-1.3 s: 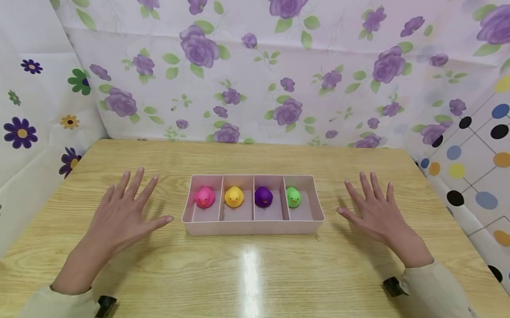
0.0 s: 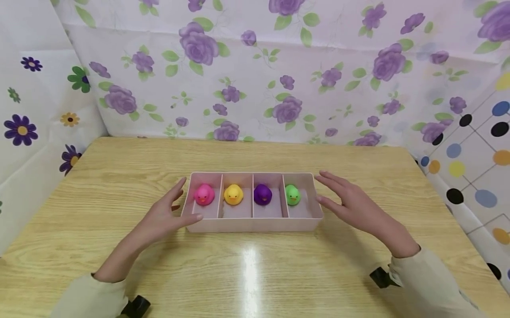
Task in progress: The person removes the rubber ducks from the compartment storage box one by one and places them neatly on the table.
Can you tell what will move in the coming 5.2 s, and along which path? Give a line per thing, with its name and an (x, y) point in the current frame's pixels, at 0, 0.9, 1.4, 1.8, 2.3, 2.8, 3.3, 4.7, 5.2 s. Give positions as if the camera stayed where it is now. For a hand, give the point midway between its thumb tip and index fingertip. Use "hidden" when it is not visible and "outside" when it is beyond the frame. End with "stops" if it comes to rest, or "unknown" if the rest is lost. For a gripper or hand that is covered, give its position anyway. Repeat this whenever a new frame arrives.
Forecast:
green rubber duck: (292, 195) (292, 195) (292, 195) (294, 194) (293, 194) (294, 194) (295, 191) (315, 176) (324, 176)
right hand: (312, 187) (289, 189) (282, 193) (285, 197) (284, 197) (286, 191) (289, 187) (312, 171) (321, 171)

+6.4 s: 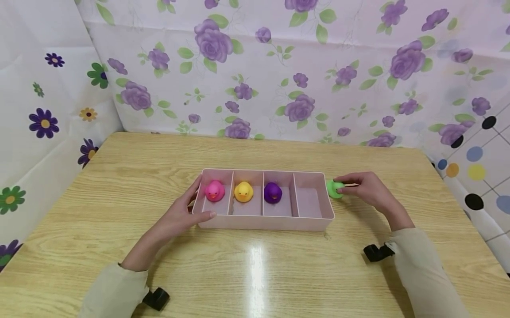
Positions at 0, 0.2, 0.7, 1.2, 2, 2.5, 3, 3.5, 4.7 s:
right hand: (331, 184) (331, 184) (331, 173) (320, 175) (295, 178) (276, 184) (264, 190) (264, 193) (263, 195)

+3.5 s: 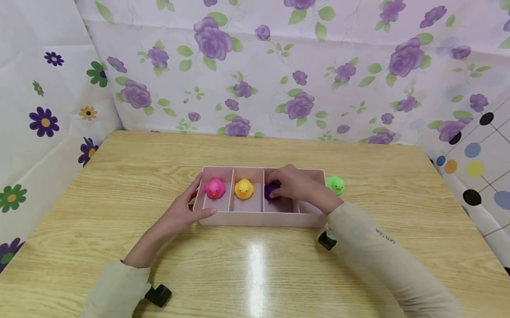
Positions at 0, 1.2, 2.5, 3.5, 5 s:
purple rubber duck: (272, 190) (272, 192) (292, 183) (318, 177) (350, 176)
right hand: (264, 191) (263, 192) (286, 180) (311, 175) (343, 171)

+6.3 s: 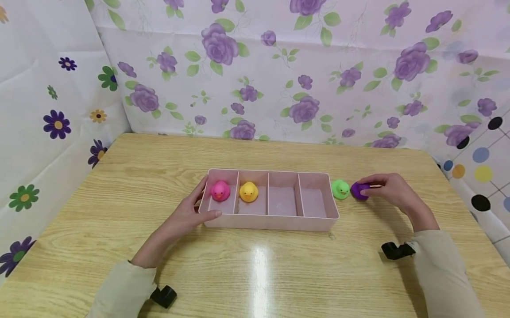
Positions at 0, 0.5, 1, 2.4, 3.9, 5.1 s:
right hand: (353, 186) (354, 181) (347, 173) (284, 174) (237, 192) (240, 193)

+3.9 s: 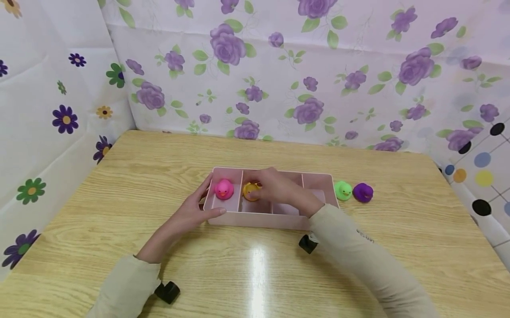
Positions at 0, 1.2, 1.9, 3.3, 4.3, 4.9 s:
yellow rubber duck: (252, 191) (251, 192) (251, 193) (258, 192) (275, 191) (298, 191)
right hand: (241, 191) (244, 192) (243, 194) (249, 189) (269, 189) (293, 188)

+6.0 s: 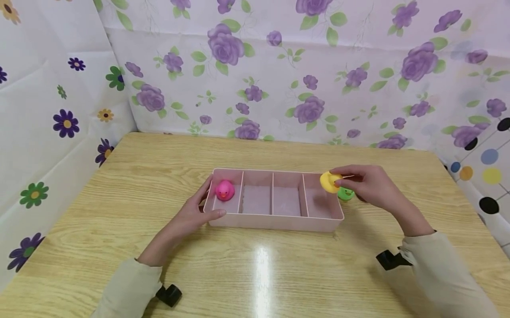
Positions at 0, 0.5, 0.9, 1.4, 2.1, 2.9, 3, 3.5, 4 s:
yellow rubber duck: (331, 182) (345, 181) (355, 181) (365, 181) (382, 183) (388, 192) stops
right hand: (328, 178) (341, 175) (351, 175) (361, 175) (376, 176) (382, 185) (382, 186) (381, 190) (382, 181)

